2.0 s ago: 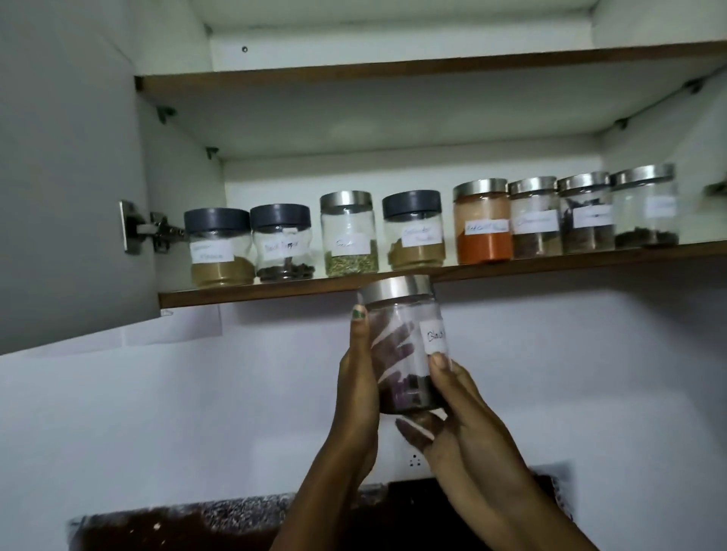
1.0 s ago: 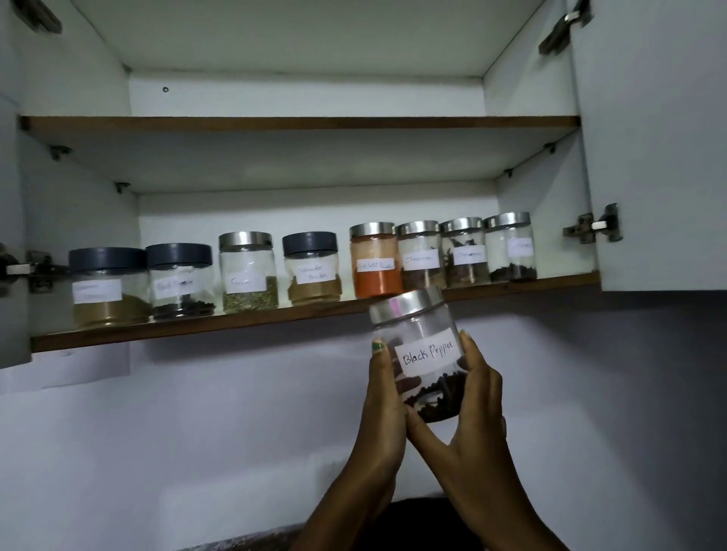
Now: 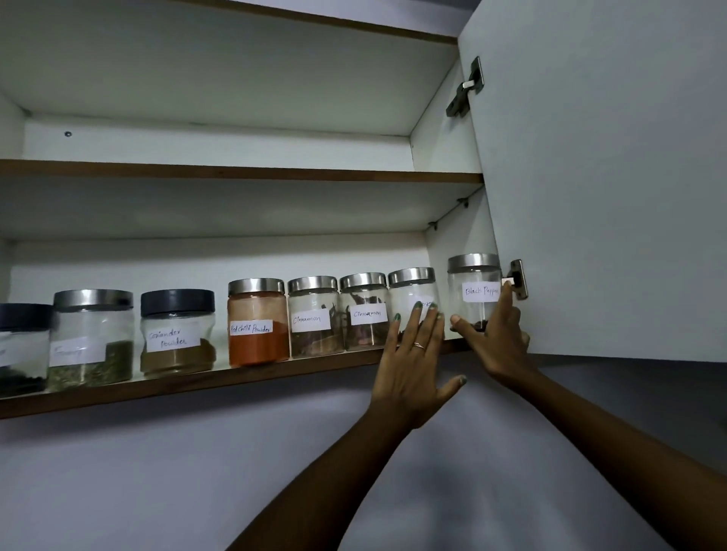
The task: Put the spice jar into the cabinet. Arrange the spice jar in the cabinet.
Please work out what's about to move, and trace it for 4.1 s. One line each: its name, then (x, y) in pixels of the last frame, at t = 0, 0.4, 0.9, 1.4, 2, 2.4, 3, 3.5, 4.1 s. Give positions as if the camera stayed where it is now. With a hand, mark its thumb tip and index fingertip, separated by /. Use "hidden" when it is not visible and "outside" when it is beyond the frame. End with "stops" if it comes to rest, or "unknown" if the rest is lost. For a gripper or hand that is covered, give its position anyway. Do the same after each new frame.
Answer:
steel-lid black pepper jar: (476, 293) (461, 300) (465, 304) (454, 286) stops
dark-lid black pepper jar: (20, 349) (20, 349) (20, 349) (20, 349) (20, 349) (20, 349) (14, 349) (24, 351) (48, 351)
left hand: (465, 370)/(442, 309) (458, 370)/(441, 313) (461, 379)/(442, 321) (326, 380)/(333, 347) outside outside outside outside outside
right hand: (450, 316)/(507, 278) (445, 320)/(491, 289) (464, 327)/(505, 302) (308, 371)/(318, 363) outside outside outside (6, 333)/(3, 323) (36, 340)/(36, 324)

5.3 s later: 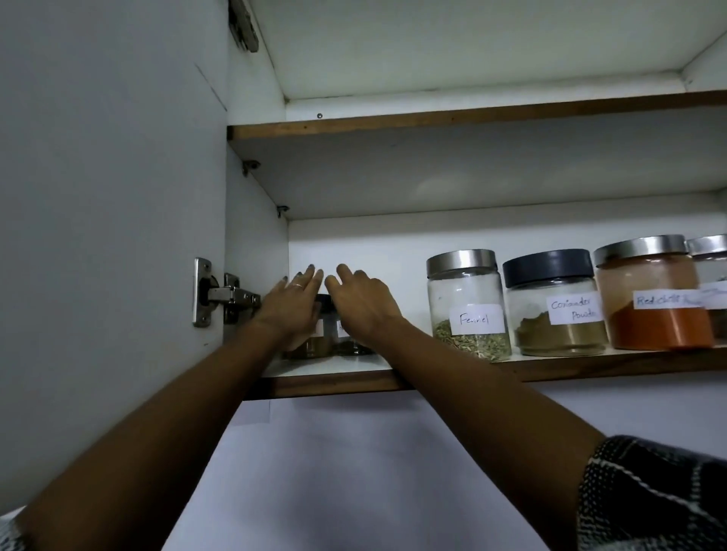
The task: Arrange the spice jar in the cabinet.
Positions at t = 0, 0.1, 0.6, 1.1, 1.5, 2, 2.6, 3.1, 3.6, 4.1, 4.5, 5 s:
steel-lid fennel jar: (468, 306) (468, 306) (468, 306) (467, 306) (471, 306) (458, 309) (428, 316) (412, 316) (411, 318) (417, 318) stops
dark-lid coriander powder jar: (554, 302) (554, 302) (554, 302) (554, 302) (551, 303) (524, 305) (483, 313) (458, 315) (452, 317) (452, 317) (464, 320) (464, 320)
left hand: (325, 299)/(321, 265) (339, 288)/(331, 269) (418, 196)/(404, 205) (471, 248)/(459, 260) (471, 250)/(474, 254) (456, 261)/(461, 256) (399, 294)/(423, 269) (386, 306)/(407, 272) (382, 310)/(404, 274) (395, 304)/(402, 263) (466, 236)/(463, 239) (620, 222)/(608, 209)
right hand: (345, 302)/(332, 273) (339, 300)/(327, 276) (440, 191)/(406, 186) (600, 227)/(548, 236) (610, 248)/(556, 259) (561, 264)/(536, 274) (513, 290)/(492, 289) (478, 301)/(458, 291) (464, 311)/(452, 294) (468, 306)/(447, 281) (540, 196)/(528, 204) (722, 177)/(688, 189)

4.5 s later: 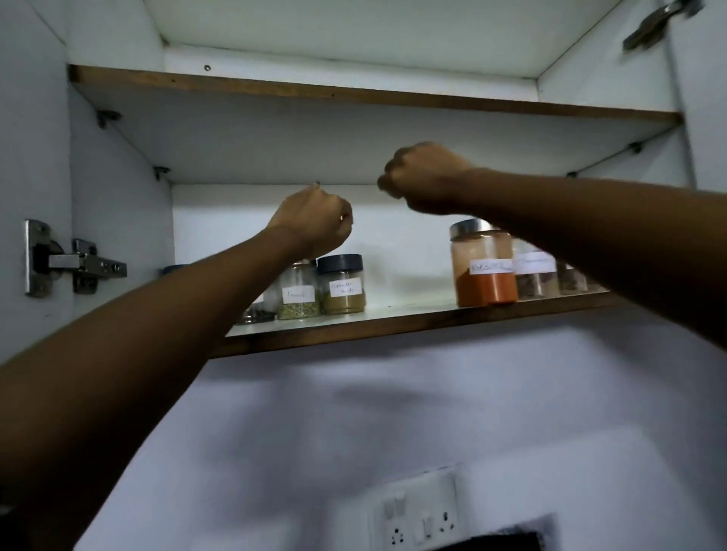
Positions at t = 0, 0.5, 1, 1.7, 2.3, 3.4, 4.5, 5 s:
red chilli powder jar: (483, 262) (483, 262) (505, 262) (469, 267) (423, 275) (390, 282) (395, 275) (395, 275)
steel-lid cinnamon jar: (535, 269) (535, 269) (550, 259) (522, 264) (469, 272) (428, 278) (428, 269) (428, 269)
left hand: (345, 211)/(345, 213) (458, 204)/(454, 193) (498, 214)/(482, 232) (466, 225)/(454, 234) (413, 243)/(415, 244) (387, 263)/(387, 235) (440, 221)/(431, 225) (533, 204)/(516, 208)
right hand: (404, 178)/(396, 185) (525, 173)/(507, 181) (534, 221)/(515, 219) (515, 227)/(490, 223) (469, 247)/(448, 234) (428, 265)/(413, 251) (477, 229)/(465, 231) (628, 166)/(630, 177)

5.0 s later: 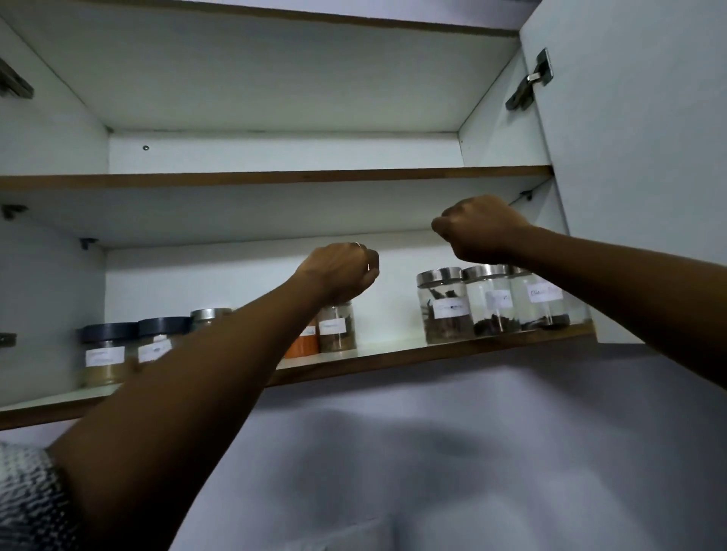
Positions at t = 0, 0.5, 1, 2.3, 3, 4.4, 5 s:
steel-lid cinnamon bark jar: (444, 306) (451, 305) (447, 306) (375, 317) (376, 318) (377, 309) (377, 309)
steel-lid cloves jar: (491, 300) (491, 300) (494, 298) (415, 313) (414, 315) (447, 302) (447, 302)
left hand: (376, 263)/(373, 264) (457, 258)/(454, 254) (455, 266)/(451, 270) (373, 288)/(381, 281) (373, 295)/(382, 279) (494, 263)/(494, 242) (500, 274)/(518, 257)
right hand: (459, 226)/(458, 236) (502, 265)/(486, 257) (506, 268)/(491, 269) (422, 295)/(418, 294) (416, 303)/(411, 296) (512, 234)/(509, 240) (547, 256)/(530, 259)

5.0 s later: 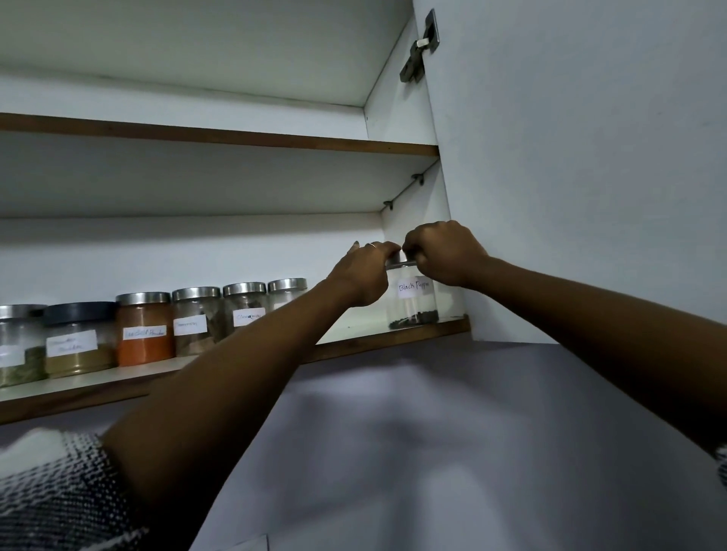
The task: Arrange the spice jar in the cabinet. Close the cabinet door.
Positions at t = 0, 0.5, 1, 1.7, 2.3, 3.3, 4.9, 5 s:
steel-lid black pepper jar: (411, 293) (374, 297) (344, 302) (329, 308) (324, 304) stops
wooden cabinet door with white inside: (585, 165) (585, 165) (585, 165) (585, 165) (585, 165) (585, 165) outside outside
left hand: (370, 267)/(395, 247) (331, 284)/(360, 255) (308, 290)/(331, 266) (295, 300)/(318, 270) (319, 285)/(318, 264) (296, 294)/(304, 275) outside unknown
right hand: (419, 247)/(405, 249) (390, 269)/(375, 268) (357, 282)/(347, 276) (344, 301)/(328, 271) (349, 291)/(337, 265) (364, 349)/(352, 337) outside outside

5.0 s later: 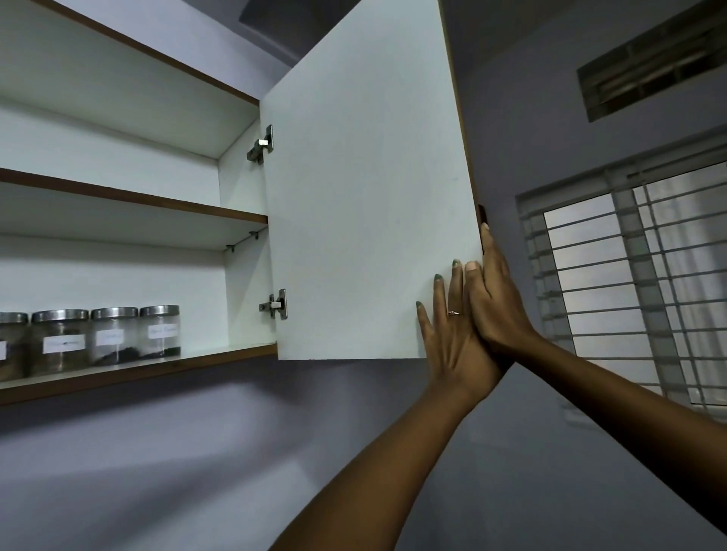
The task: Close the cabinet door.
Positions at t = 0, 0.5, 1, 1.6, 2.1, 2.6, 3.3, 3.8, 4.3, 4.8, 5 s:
wooden cabinet door with white inside: (367, 193) (358, 193) (290, 194) (130, 188) (135, 210) (152, 229) (159, 237) outside stops
left hand: (512, 327)/(467, 268) (501, 302)/(461, 248) (397, 368)/(355, 267) (70, 420)/(70, 325) (16, 436)/outside (17, 428)/outside (12, 433)/outside outside unknown
right hand: (469, 258)/(483, 220) (466, 260)/(465, 221) (340, 270)/(338, 200) (8, 348)/(11, 272) (37, 424)/(32, 360) (57, 438)/(40, 370) (58, 444)/(43, 373) outside unknown

